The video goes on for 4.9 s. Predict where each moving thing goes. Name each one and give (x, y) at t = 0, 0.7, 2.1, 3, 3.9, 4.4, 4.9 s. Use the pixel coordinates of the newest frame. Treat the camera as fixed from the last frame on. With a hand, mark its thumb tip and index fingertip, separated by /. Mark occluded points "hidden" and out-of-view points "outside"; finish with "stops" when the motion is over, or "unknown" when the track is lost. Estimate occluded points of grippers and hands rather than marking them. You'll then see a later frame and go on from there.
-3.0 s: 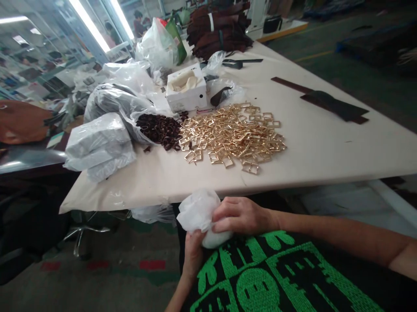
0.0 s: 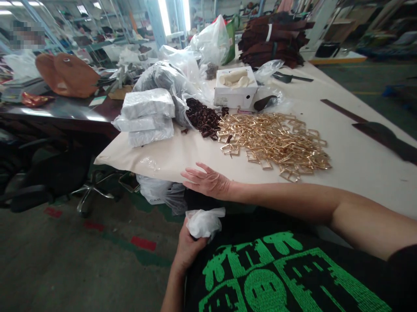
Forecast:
crumpled white wrapping wad: (205, 223) (194, 229) (226, 233) (228, 215) (215, 187) (219, 187) (178, 193)
left hand: (208, 234)/(200, 214) (198, 238)/(187, 222) (223, 245)/(221, 221) (220, 222)/(218, 204) (223, 190)/(208, 179) (228, 191)/(213, 179) (189, 196)/(166, 189)
right hand: (194, 186)/(186, 184) (187, 187)/(191, 191) (248, 195)/(250, 200) (256, 208)/(262, 215) (236, 187)/(230, 186) (239, 185)/(228, 178) (191, 190)/(189, 186)

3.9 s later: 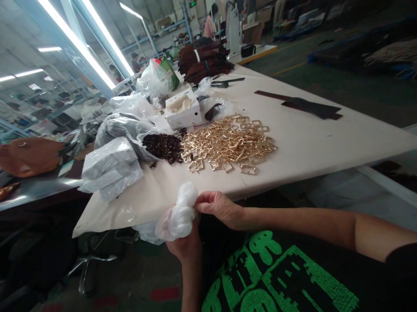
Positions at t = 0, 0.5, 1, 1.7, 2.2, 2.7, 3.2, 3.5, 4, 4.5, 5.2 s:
crumpled white wrapping wad: (180, 214) (182, 213) (151, 236) (144, 259) (138, 234) (133, 229) (140, 232) (142, 232) (138, 247) (135, 245) (139, 239)
left hand: (192, 211)/(174, 208) (193, 212)/(175, 208) (162, 233)/(143, 234) (141, 261)/(139, 256) (126, 244)/(134, 228) (132, 229)/(127, 225) (139, 232)/(134, 231) (139, 235)/(136, 232) (140, 245)/(132, 245) (140, 244)/(137, 238) (142, 243)/(136, 235)
right hand: (193, 208)/(193, 206) (191, 207)/(191, 199) (156, 230)/(160, 223) (140, 214)/(129, 212) (132, 217)/(132, 220) (126, 211)/(128, 212) (113, 189)/(117, 191) (104, 164)/(105, 168) (92, 229)/(106, 228) (148, 252)/(149, 257) (156, 247)/(161, 251)

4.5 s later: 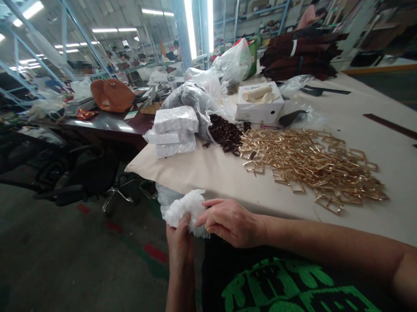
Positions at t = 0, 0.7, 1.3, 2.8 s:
crumpled white wrapping wad: (186, 211) (191, 208) (189, 200) (221, 224)
left hand: (187, 212)/(180, 204) (191, 213)/(182, 201) (193, 205)/(182, 194) (232, 232)/(209, 208)
right hand: (208, 229)/(207, 234) (213, 228)/(215, 234) (216, 235)/(216, 238) (237, 214)/(234, 217)

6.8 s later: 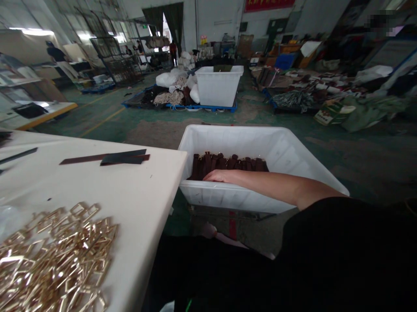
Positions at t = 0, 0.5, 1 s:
right hand: (204, 183)/(205, 183) (203, 170)/(205, 171) (196, 150)/(189, 154)

